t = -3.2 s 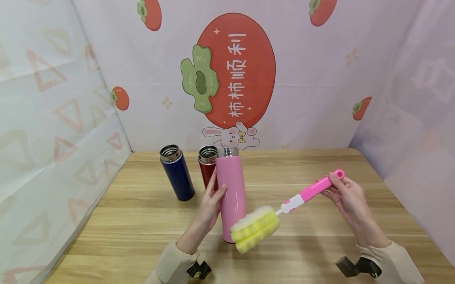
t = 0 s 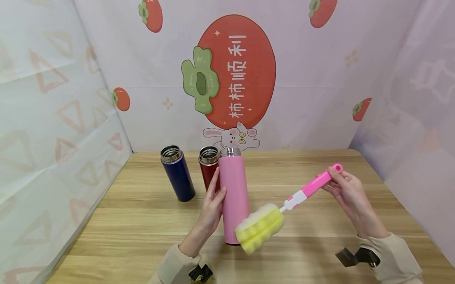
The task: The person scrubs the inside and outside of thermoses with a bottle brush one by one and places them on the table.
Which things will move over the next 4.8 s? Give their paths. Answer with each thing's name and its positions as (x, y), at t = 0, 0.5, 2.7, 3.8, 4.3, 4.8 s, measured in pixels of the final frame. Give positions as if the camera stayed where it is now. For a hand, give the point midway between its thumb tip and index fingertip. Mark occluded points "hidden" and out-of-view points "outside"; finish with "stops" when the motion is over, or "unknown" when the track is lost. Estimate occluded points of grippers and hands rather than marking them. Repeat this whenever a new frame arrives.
bottle brush with pink handle and yellow sponge: (291, 203) (294, 186) (298, 163) (290, 189) (294, 164) (300, 150)
right hand: (330, 171) (339, 160) (346, 149) (329, 156) (343, 139) (351, 135)

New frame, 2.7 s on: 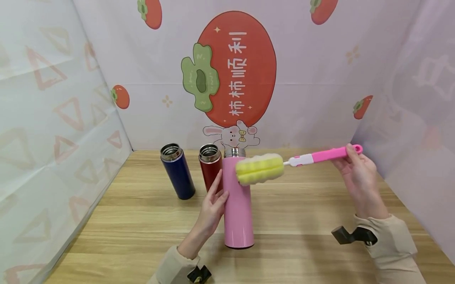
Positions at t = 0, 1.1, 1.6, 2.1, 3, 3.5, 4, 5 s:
pink thermos: (237, 200) (236, 198) (234, 202) (233, 203) (232, 203) (232, 199) (230, 196) (217, 191)
bottle brush with pink handle and yellow sponge: (299, 161) (291, 188) (295, 162) (300, 148) (306, 146) (297, 158) hidden hidden
left hand: (225, 181) (224, 181) (223, 183) (221, 183) (225, 185) (221, 182) (219, 180) (202, 178)
right hand: (347, 147) (330, 154) (344, 137) (352, 133) (359, 134) (345, 140) unknown

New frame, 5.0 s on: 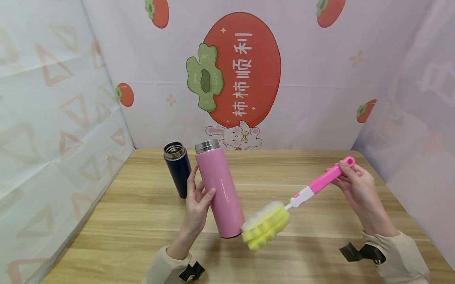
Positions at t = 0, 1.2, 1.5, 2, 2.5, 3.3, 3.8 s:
pink thermos: (220, 190) (214, 180) (217, 179) (217, 176) stops
bottle brush with pink handle and yellow sponge: hidden (304, 190) (300, 190) (288, 197) (288, 200) (308, 188) (303, 188)
left hand: (205, 177) (195, 173) stops

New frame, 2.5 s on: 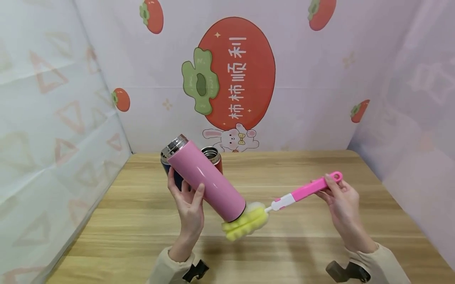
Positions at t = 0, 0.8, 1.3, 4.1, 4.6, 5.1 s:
pink thermos: (206, 179) (204, 180) (206, 180) (256, 169) (254, 172) (255, 176)
bottle brush with pink handle and yellow sponge: (282, 203) (300, 191) (296, 191) (322, 210) (321, 211) (317, 211)
left hand: (186, 176) (184, 176) (187, 176) (253, 162) (252, 167) (252, 174)
right hand: (328, 179) (346, 171) (340, 172) (371, 196) (369, 196) (365, 195)

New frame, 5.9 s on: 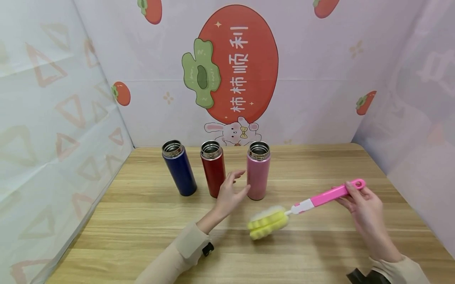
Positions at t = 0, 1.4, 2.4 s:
bottle brush with pink handle and yellow sponge: (306, 205) (287, 207) hidden
left hand: (247, 179) (200, 204) unknown
right hand: (349, 187) (324, 194) unknown

